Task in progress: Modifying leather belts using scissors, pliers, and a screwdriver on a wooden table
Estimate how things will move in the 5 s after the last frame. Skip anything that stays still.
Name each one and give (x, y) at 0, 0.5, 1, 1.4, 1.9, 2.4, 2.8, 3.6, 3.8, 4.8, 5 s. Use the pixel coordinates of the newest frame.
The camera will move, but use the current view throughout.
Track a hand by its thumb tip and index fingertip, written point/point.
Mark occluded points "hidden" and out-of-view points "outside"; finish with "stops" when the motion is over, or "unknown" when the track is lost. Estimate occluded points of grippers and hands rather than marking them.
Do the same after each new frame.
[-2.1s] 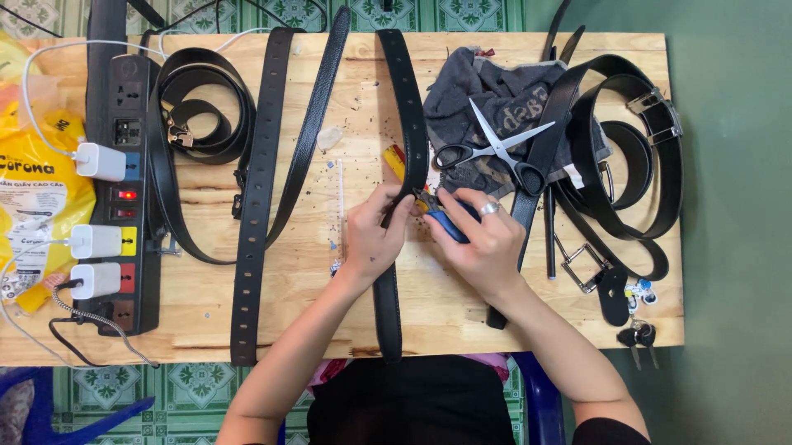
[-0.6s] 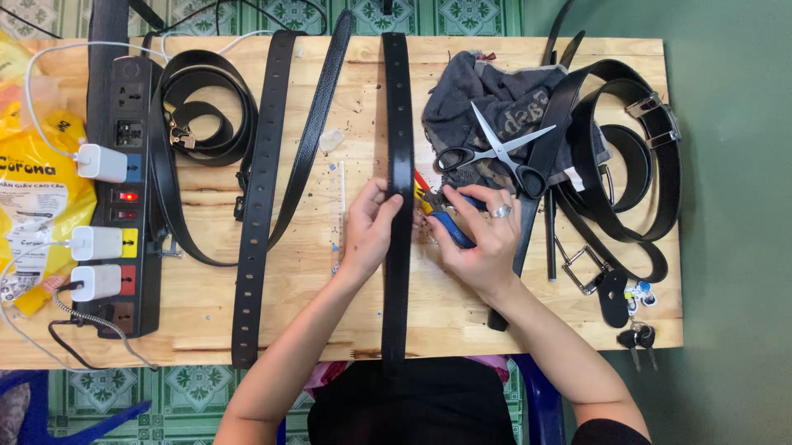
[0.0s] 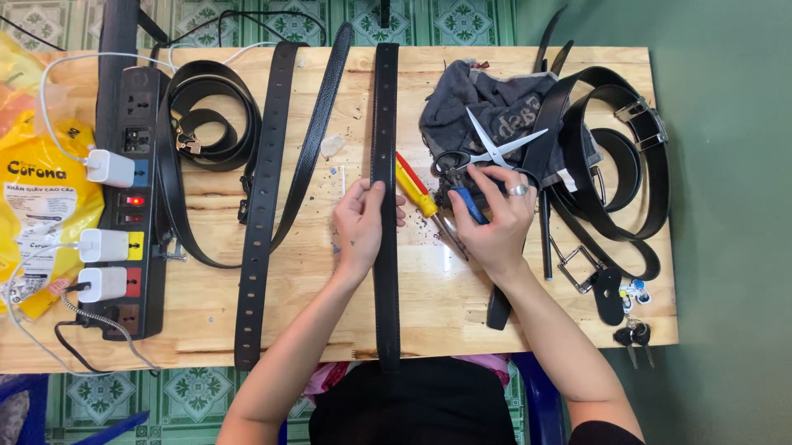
black leather belt strap: (385, 206) (402, 209) (410, 208) (416, 207) (412, 204) (410, 198) (411, 199) (412, 203) (406, 202) (369, 200) (369, 200)
blue-handled cutting pliers: (463, 195) (454, 213) (442, 219) (440, 214) (436, 220) (432, 214) (438, 214) (450, 197) (451, 189) stops
left hand: (379, 183)/(391, 188) (397, 189)/(412, 186) (408, 193)/(405, 176) (412, 196)/(415, 180) (410, 202)/(403, 188) (409, 201)/(404, 194) (407, 200)/(404, 184) (413, 194)/(409, 184) (403, 189)/(402, 178) (361, 170)/(365, 173) (360, 170)/(364, 172)
right hand: (452, 187)/(468, 169) (433, 207)/(452, 180) (429, 215)/(441, 184) (431, 212)/(443, 180) (426, 224)/(439, 187) (421, 222)/(431, 189) (432, 219)/(434, 186) (443, 196)/(456, 166) (442, 189)/(455, 163) (414, 220)/(438, 224) (424, 219)/(436, 228)

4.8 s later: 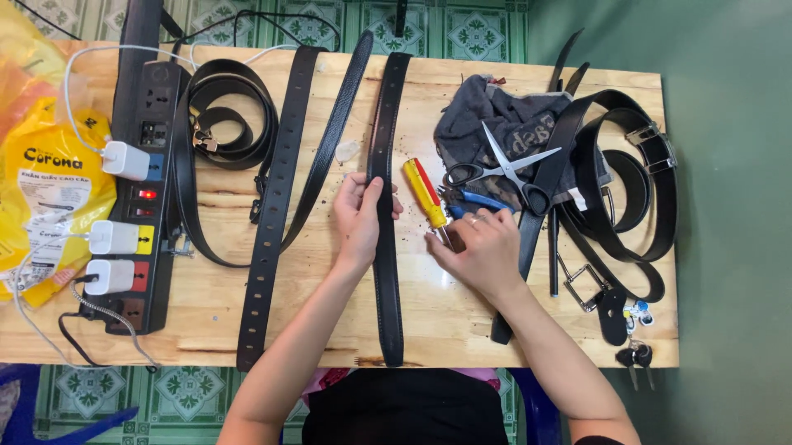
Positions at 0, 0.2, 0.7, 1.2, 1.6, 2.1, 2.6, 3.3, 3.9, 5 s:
black leather belt strap: (382, 208) (382, 208) (418, 208) (419, 209) (421, 209) (425, 210) (417, 199) (395, 204) (374, 201) (375, 199)
yellow and red screwdriver: (433, 210) (435, 211) (524, 239) (502, 250) (498, 250) (500, 249) (492, 234) (468, 222) (455, 207) (446, 203)
left hand: (377, 178)/(380, 182) (376, 178)/(379, 180) (425, 209)/(422, 199) (424, 208)/(423, 205) (427, 212)/(424, 209) (429, 213)/(426, 210) (427, 205)/(432, 203) (405, 197)/(408, 173) (372, 169)/(387, 151) (370, 172)/(373, 144)
right hand: (427, 231)/(451, 236) (436, 230)/(447, 240) (480, 217)/(485, 224) (455, 218)/(462, 219) (449, 217)/(455, 217) (452, 224)/(453, 222) (451, 226)/(477, 193) (482, 244)/(501, 226) (474, 225)/(475, 214) (459, 221)/(455, 212)

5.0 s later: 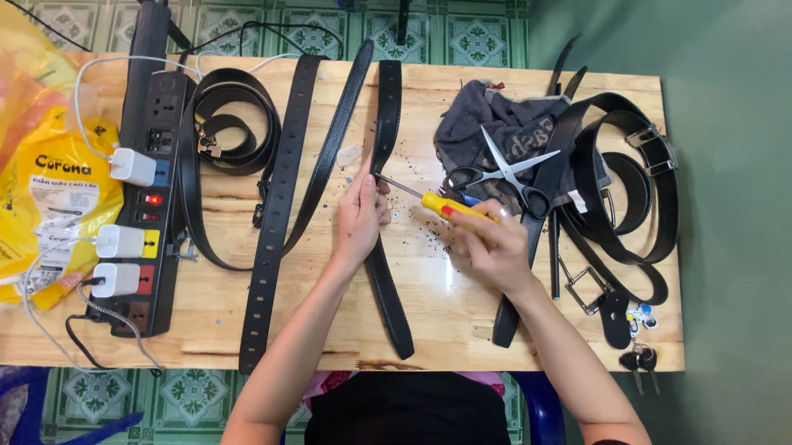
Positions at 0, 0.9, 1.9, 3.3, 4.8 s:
black leather belt strap: (374, 204) (377, 206) (387, 205) (413, 206) (413, 223)
yellow and red screwdriver: (443, 206) (443, 207) (428, 210) (430, 207) (467, 260)
left hand: (368, 177)/(371, 150) (372, 182)/(378, 155) (380, 190)/(389, 160) (424, 219)/(411, 178) (423, 227)/(432, 221)
right hand: (456, 225)/(451, 215) (469, 214)/(456, 200) (443, 226)/(437, 208) (453, 229)/(446, 211) (493, 269)/(485, 249)

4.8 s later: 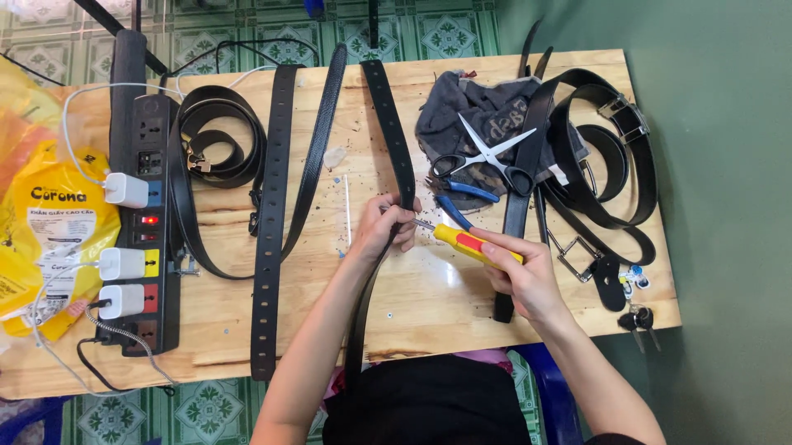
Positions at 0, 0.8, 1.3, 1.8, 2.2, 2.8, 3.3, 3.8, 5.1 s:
black leather belt strap: (403, 213) (412, 217) (418, 215) (417, 213) (419, 212) (421, 212) (401, 215) (398, 210) (375, 208)
yellow and red screwdriver: (458, 240) (472, 256) (481, 267) (488, 261) (480, 277) (480, 285) (540, 265) (465, 189) (449, 189)
left hand: (413, 215)/(421, 209) (418, 222)/(423, 224) (420, 230)/(425, 231) (418, 231)/(423, 230) (419, 233)/(425, 232) (420, 230)/(430, 231) (400, 199)/(426, 200) (391, 178)/(410, 180) (381, 183)/(406, 173)
right hand: (482, 245)/(473, 227) (500, 274)/(490, 258) (504, 288)/(498, 268) (521, 269)/(508, 256) (510, 298)/(489, 291) (516, 314)/(485, 303) (575, 290)/(537, 276) (454, 213)/(449, 195) (456, 186)/(443, 172)

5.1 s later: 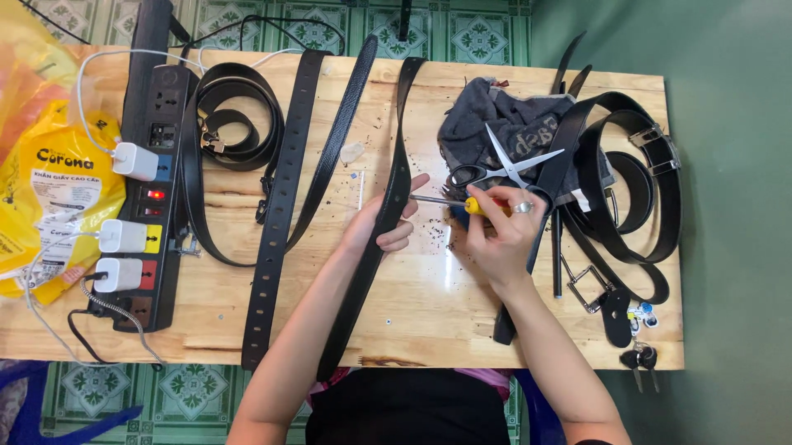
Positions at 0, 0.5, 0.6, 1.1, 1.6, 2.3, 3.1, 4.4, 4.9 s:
black leather belt strap: (390, 213) (394, 212) (395, 212) (399, 211) (391, 212) (395, 210) (406, 228) (453, 225) (454, 229)
yellow and red screwdriver: (471, 205) (471, 205) (470, 205) (472, 210) (453, 218) (453, 222) (439, 248) hidden hidden
left hand: (399, 188)/(426, 180) (388, 176)/(429, 178) (387, 175)/(427, 177) (398, 179)/(423, 178) (386, 182)/(412, 174) (396, 190)/(419, 182) (401, 201)/(399, 164) (479, 222)/(486, 224) (485, 229)/(488, 233)
right hand: (479, 203)/(468, 187) (480, 204)/(466, 191) (480, 203)/(466, 190) (484, 204)/(470, 195) (456, 214)/(452, 201) (468, 219)/(449, 210) (415, 249)/(421, 225) (445, 226)/(429, 221) (441, 227)/(427, 217)

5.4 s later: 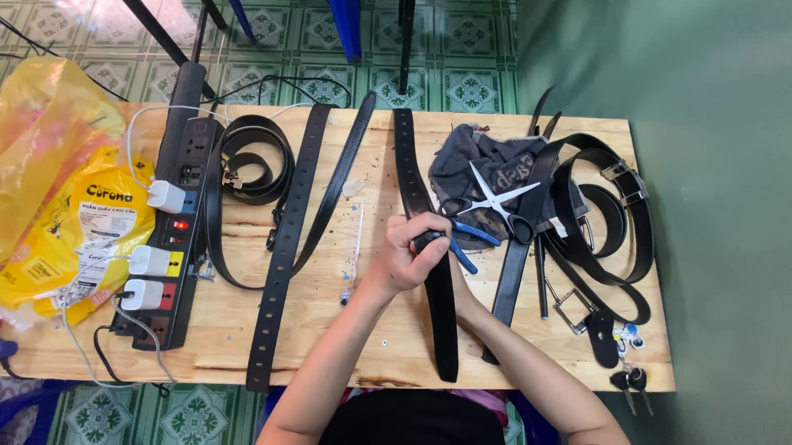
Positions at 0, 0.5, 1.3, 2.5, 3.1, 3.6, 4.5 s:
black leather belt strap: (429, 239) (439, 243) (431, 238) (411, 218) (416, 223) (421, 225) (410, 241)
left hand: (450, 237)/(455, 238) (427, 229)/(470, 240) (424, 222)/(406, 193) (398, 188)/(412, 153) (402, 188)/(413, 156) (406, 188)/(417, 155) (406, 204)/(424, 189)
right hand: (424, 260)/(411, 247) (433, 253)/(431, 262) (436, 245)/(430, 261) (422, 210)/(416, 223) (424, 209)/(419, 223) (427, 212)/(421, 221) (415, 226)/(414, 251)

